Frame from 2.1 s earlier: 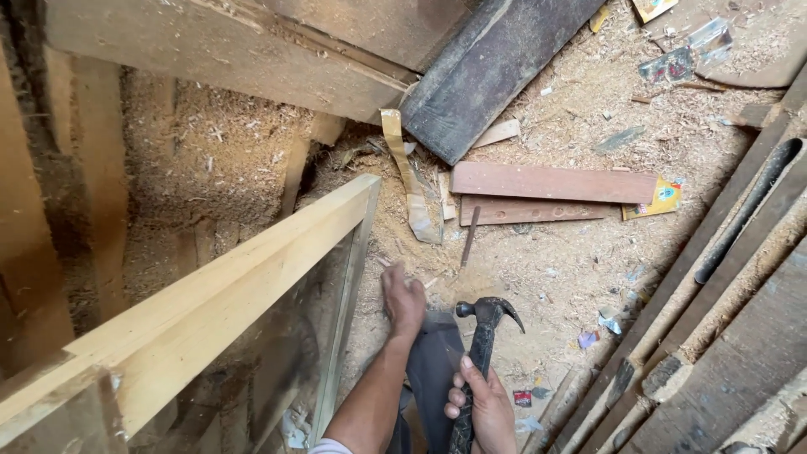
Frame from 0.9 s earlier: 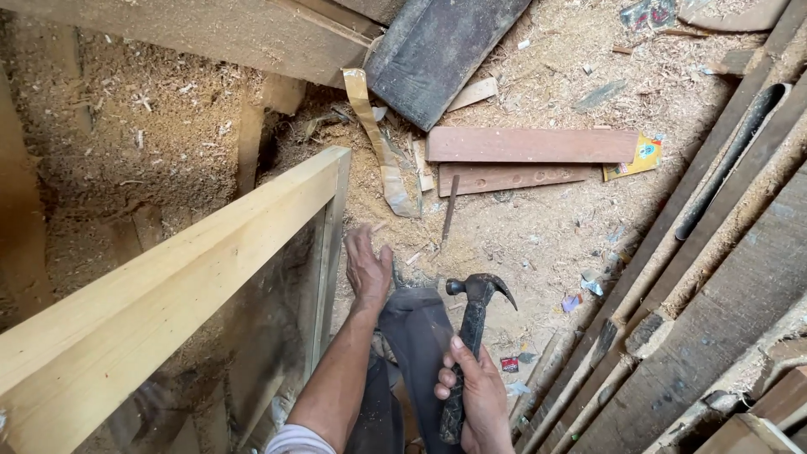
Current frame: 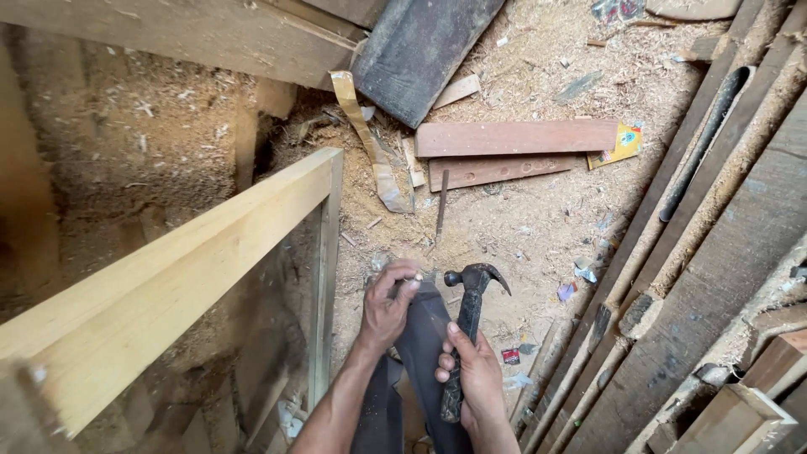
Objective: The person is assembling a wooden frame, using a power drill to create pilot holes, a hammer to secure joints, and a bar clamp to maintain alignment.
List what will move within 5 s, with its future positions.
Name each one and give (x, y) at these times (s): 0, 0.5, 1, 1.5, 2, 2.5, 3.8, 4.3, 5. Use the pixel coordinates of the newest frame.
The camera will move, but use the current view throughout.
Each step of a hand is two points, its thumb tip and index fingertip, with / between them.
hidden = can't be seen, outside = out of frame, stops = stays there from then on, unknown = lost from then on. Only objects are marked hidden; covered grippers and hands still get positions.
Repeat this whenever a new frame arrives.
black claw hammer: (467, 320) (452, 375) outside outside outside outside outside outside outside
small wooden peg: (417, 277) (394, 377) outside outside outside outside outside outside outside
left hand: (413, 283)/(418, 277) (390, 380)/(395, 362) outside outside outside outside outside outside outside
right hand: (449, 326)/(455, 330) (427, 389)/(438, 387) outside outside outside outside outside outside outside

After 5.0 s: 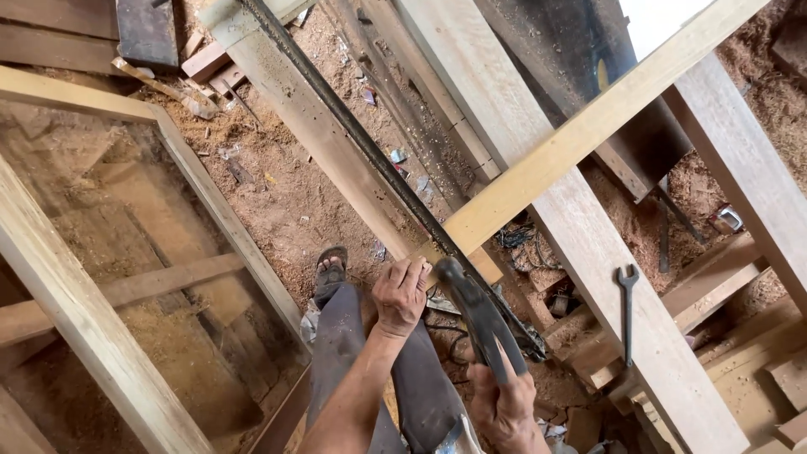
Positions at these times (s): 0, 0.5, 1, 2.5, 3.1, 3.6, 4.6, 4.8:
black claw hammer: (485, 325) (472, 319) (464, 291) (474, 292) (487, 322) (474, 315) (454, 283) (468, 298)
left hand: (427, 269)/(422, 260) (420, 268)/(421, 262) (416, 267)/(419, 257) (427, 280)/(395, 259) (426, 279)/(396, 260) (426, 278)/(394, 260) (422, 279)/(410, 264) (425, 279)/(402, 257)
right hand: (479, 368)/(484, 339) (471, 363)/(473, 340) (467, 338)/(473, 304) (478, 344)/(477, 316) (477, 361)/(477, 336) (466, 349)/(467, 323) (462, 328)/(466, 294) (465, 341)/(466, 313)

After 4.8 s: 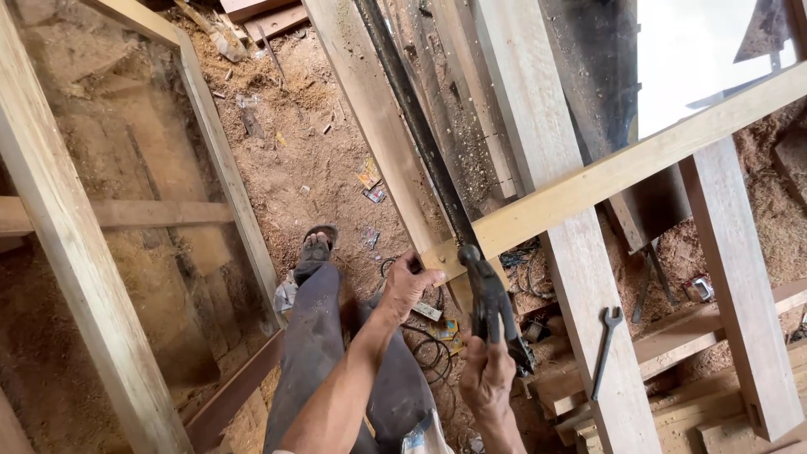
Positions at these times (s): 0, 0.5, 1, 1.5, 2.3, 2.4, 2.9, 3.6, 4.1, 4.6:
black claw hammer: (487, 303) (490, 310) (466, 292) (476, 286) (507, 336) (525, 350) (495, 311) (489, 331) (568, 391) (627, 436)
left hand: (447, 276)/(422, 249) (446, 275)/(421, 251) (442, 274)/(438, 259) (445, 276)/(434, 257) (443, 283)/(439, 262) (444, 287)/(440, 260) (446, 284)/(442, 263) (443, 228)/(398, 211) (447, 255)/(417, 236) (445, 236)/(442, 234)
right hand: (475, 343)/(483, 317) (478, 347)/(495, 332) (461, 332)/(472, 301) (474, 334)/(488, 302) (497, 359)/(506, 326) (510, 383)/(517, 350) (479, 354)/(495, 322) (482, 369)/(501, 340) unknown

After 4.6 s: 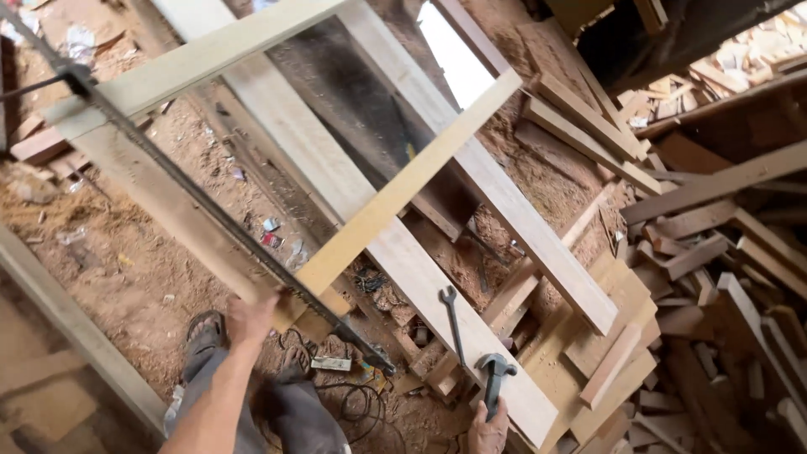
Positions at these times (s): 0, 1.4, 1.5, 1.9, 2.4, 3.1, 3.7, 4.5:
black claw hammer: (493, 385) hidden hidden hidden hidden (471, 379) stops
thin flat metal blade: (487, 247) hidden hidden hidden hidden (289, 318) (289, 325) (274, 331)
left hand: (272, 291)/(269, 290) (179, 391)/(145, 402) (182, 392)/(149, 402) (184, 390)/(152, 397) (185, 391)/(152, 400) (106, 419)/(93, 420) (39, 430)/(25, 429) (33, 431)/(20, 431)

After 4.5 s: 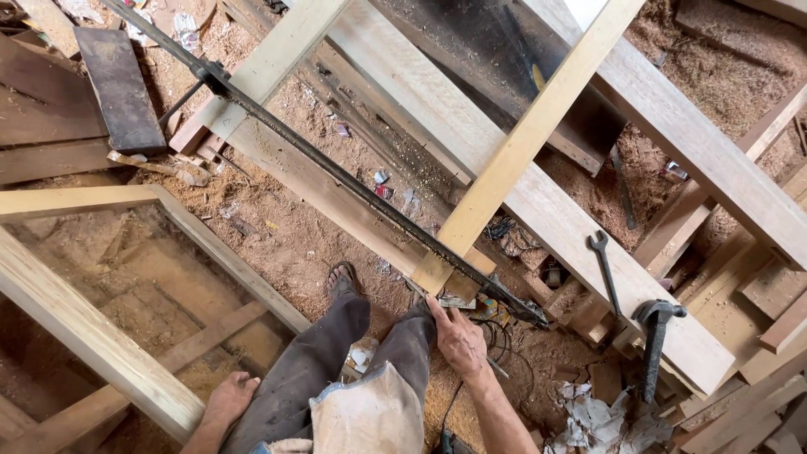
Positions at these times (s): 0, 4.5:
left hand: (259, 376)/(249, 374) (309, 389)/(315, 393)
right hand: (443, 316)/(433, 294) (243, 182)/(231, 159)

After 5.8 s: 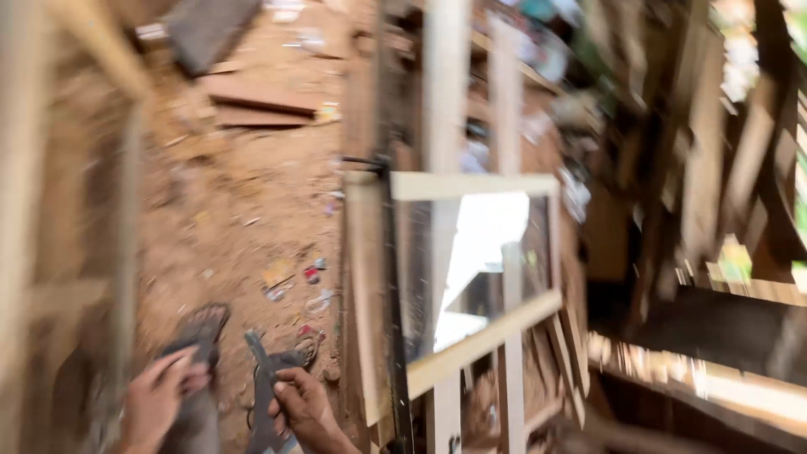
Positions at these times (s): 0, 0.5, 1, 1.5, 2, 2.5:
thin flat metal blade: (260, 356) (483, 409) (511, 423) (484, 416) stops
right hand: (279, 386)/(278, 380) (498, 435)/(495, 428) (538, 443)/(535, 443) (478, 449)/(486, 447) outside outside

